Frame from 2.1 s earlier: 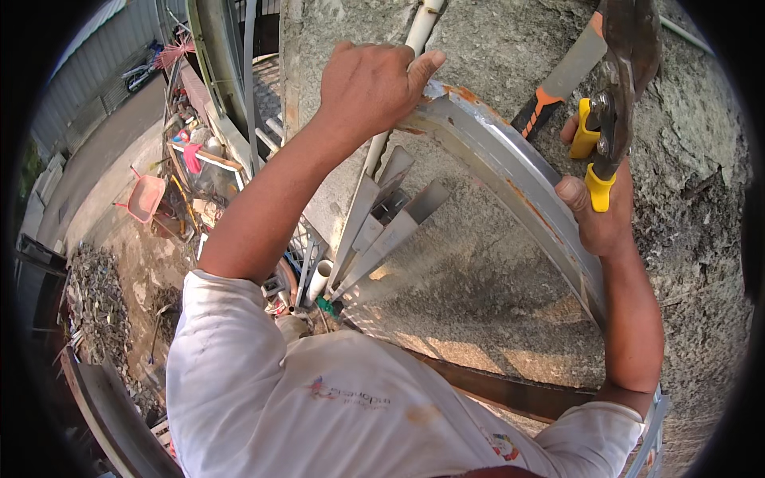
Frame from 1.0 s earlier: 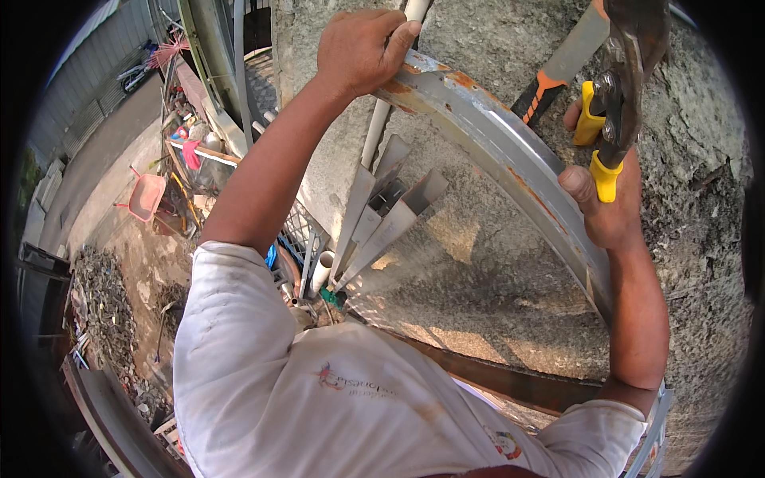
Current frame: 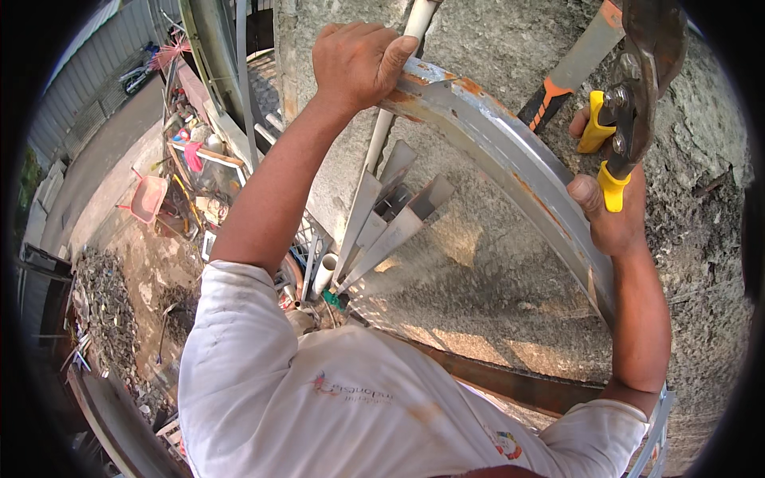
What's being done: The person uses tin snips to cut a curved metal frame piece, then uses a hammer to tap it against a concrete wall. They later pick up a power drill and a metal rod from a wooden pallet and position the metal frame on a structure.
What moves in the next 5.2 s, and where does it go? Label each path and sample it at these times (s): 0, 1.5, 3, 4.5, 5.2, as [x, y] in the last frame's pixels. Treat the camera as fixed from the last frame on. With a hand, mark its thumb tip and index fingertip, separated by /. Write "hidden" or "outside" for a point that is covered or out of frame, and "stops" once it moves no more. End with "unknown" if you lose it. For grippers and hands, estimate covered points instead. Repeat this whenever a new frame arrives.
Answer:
yellow-handled tin snips: [626, 116] [639, 119] [627, 108] [609, 107] [595, 93]
rusty grey metal channel: [531, 174] [525, 176] [530, 169] [536, 188] [541, 186]
left hand: [417, 41]/[391, 53] [413, 25]/[408, 37] [351, 23]/[365, 46] [286, 115]/[300, 67] [390, 225]/[370, 118]
right hand: [571, 195]/[585, 115] [579, 194]/[586, 118] [571, 187]/[583, 119] [564, 187]/[581, 110] [559, 181]/[577, 103]

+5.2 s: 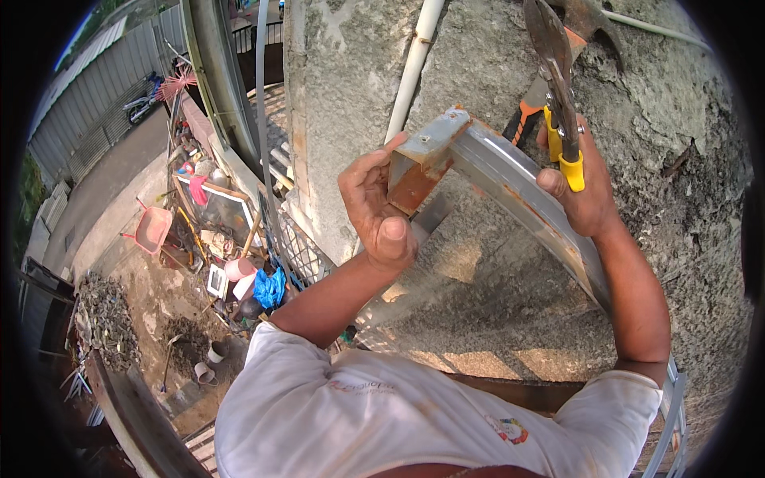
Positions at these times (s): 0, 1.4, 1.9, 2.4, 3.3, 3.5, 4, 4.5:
yellow-handled tin snips: [559, 105] [555, 116] [554, 114] [535, 110] [554, 112] [557, 116] [550, 113] [558, 110]
rusty grey metal channel: [520, 186] [534, 199] [535, 199] [543, 205] [530, 200] [535, 200] stops
left hand: [403, 224]/[381, 144] [416, 124]/[396, 117] [388, 109]/[382, 67] [421, 173]/[431, 96] [412, 135]/[401, 69] [380, 127]/[362, 57] [308, 189]/[372, 141] [436, 198]/[432, 107]

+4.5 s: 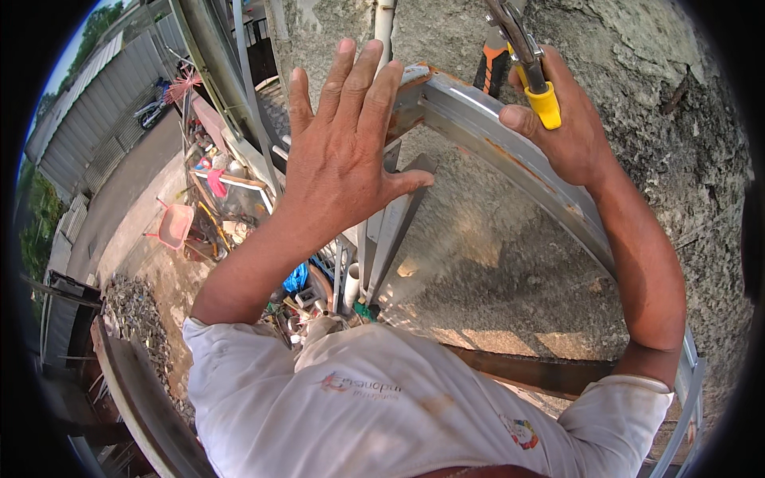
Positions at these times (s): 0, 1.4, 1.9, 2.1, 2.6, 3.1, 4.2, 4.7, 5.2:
yellow-handled tin snips: [524, 50] [514, 53] [517, 56] [504, 59] [518, 61] [514, 66] [501, 64] [513, 60] [504, 63]
left hand: [408, 157]/[382, 65] [297, 69]/[315, 75] [318, 78]/[314, 84] [370, 125]/[348, 123] [346, 124]/[364, 60] [339, 83]/[352, 35] [378, 94]/[344, 107] [360, 143]/[372, 69] [345, 82]/[360, 33]
right hand: [492, 121]/[519, 63] [491, 124]/[513, 67] [493, 117]/[514, 62] [489, 114]/[513, 67] [492, 111]/[517, 75] [485, 114]/[512, 67] [494, 120]/[511, 78] [492, 124]/[512, 61] [489, 129]/[514, 56]

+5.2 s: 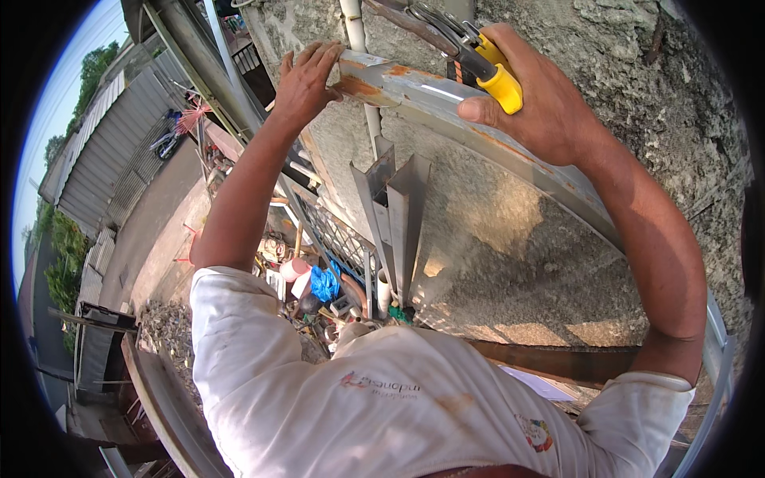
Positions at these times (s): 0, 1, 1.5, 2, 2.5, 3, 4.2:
yellow-handled tin snips: [466, 48] [465, 37] [474, 44] [471, 46] [467, 37] [475, 36] [484, 40]
left hand: [336, 94]/[339, 46] [320, 78]/[311, 90] [369, 142]/[328, 94] [326, 99]/[325, 49] [318, 60]/[313, 51] [289, 91]/[300, 106] [363, 116]/[337, 49]
right hand: [460, 118]/[480, 38] [457, 109]/[477, 48] [462, 112]/[477, 40] [460, 113]/[479, 35] [458, 111]/[478, 43] [462, 106]/[486, 54] [461, 112]/[487, 50]

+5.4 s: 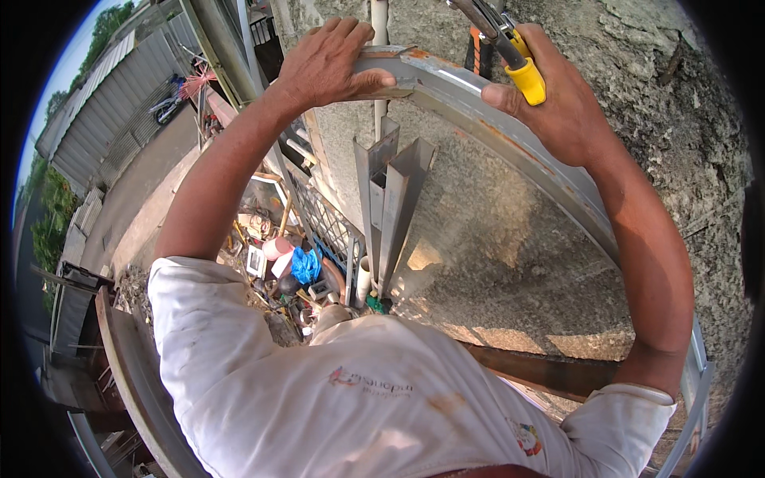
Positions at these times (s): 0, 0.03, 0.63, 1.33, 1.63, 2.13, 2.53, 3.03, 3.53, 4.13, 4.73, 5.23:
yellow-handled tin snips: [502, 35] [502, 35] [496, 38] [487, 39] [487, 41] [477, 32] [487, 42] [491, 34] [491, 40] [491, 39] [486, 46] [487, 35]
left hand: [396, 85]/[370, 32] [387, 82]/[367, 27] [395, 69]/[363, 28] [373, 83]/[372, 9] [380, 74]/[381, 17] [413, 95]/[353, 77] [380, 97]/[370, 26] [399, 71]/[343, 70] [388, 81]/[358, 21] [402, 87]/[344, 75] [388, 72]/[368, 11] [391, 77]/[338, 67]

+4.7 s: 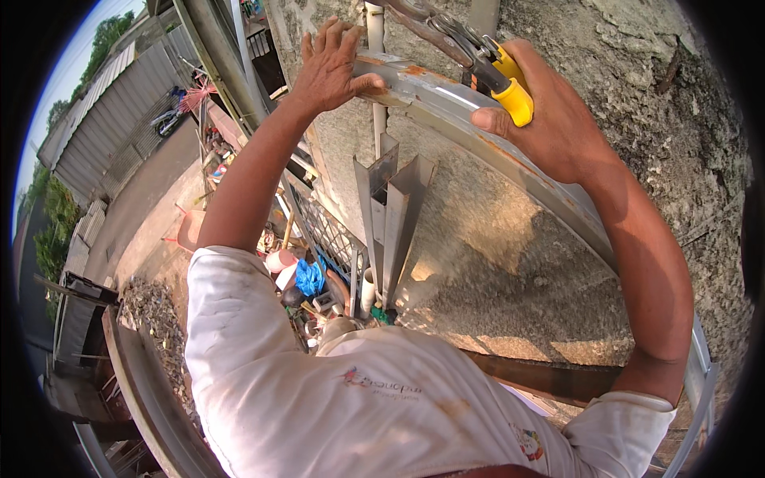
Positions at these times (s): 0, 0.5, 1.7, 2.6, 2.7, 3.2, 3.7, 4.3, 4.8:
yellow-handled tin snips: [480, 60] [481, 48] [477, 52] [477, 55] [474, 54] [472, 60] [472, 55] [476, 59] [464, 52]
left hand: [384, 87]/[363, 25] [387, 93]/[334, 83] [399, 96]/[357, 79] [378, 94]/[348, 67] [403, 114]/[349, 84] [369, 76]/[351, 20] [393, 84]/[335, 95] [377, 81]/[363, 29] [415, 125]/[344, 96]
right hand: [467, 121]/[502, 72] [468, 110]/[500, 64] [467, 118]/[489, 59] [466, 121]/[491, 66] [463, 123]/[486, 67] [462, 125]/[495, 60] [462, 125]/[486, 70] [466, 121]/[498, 61] [459, 124]/[485, 64]

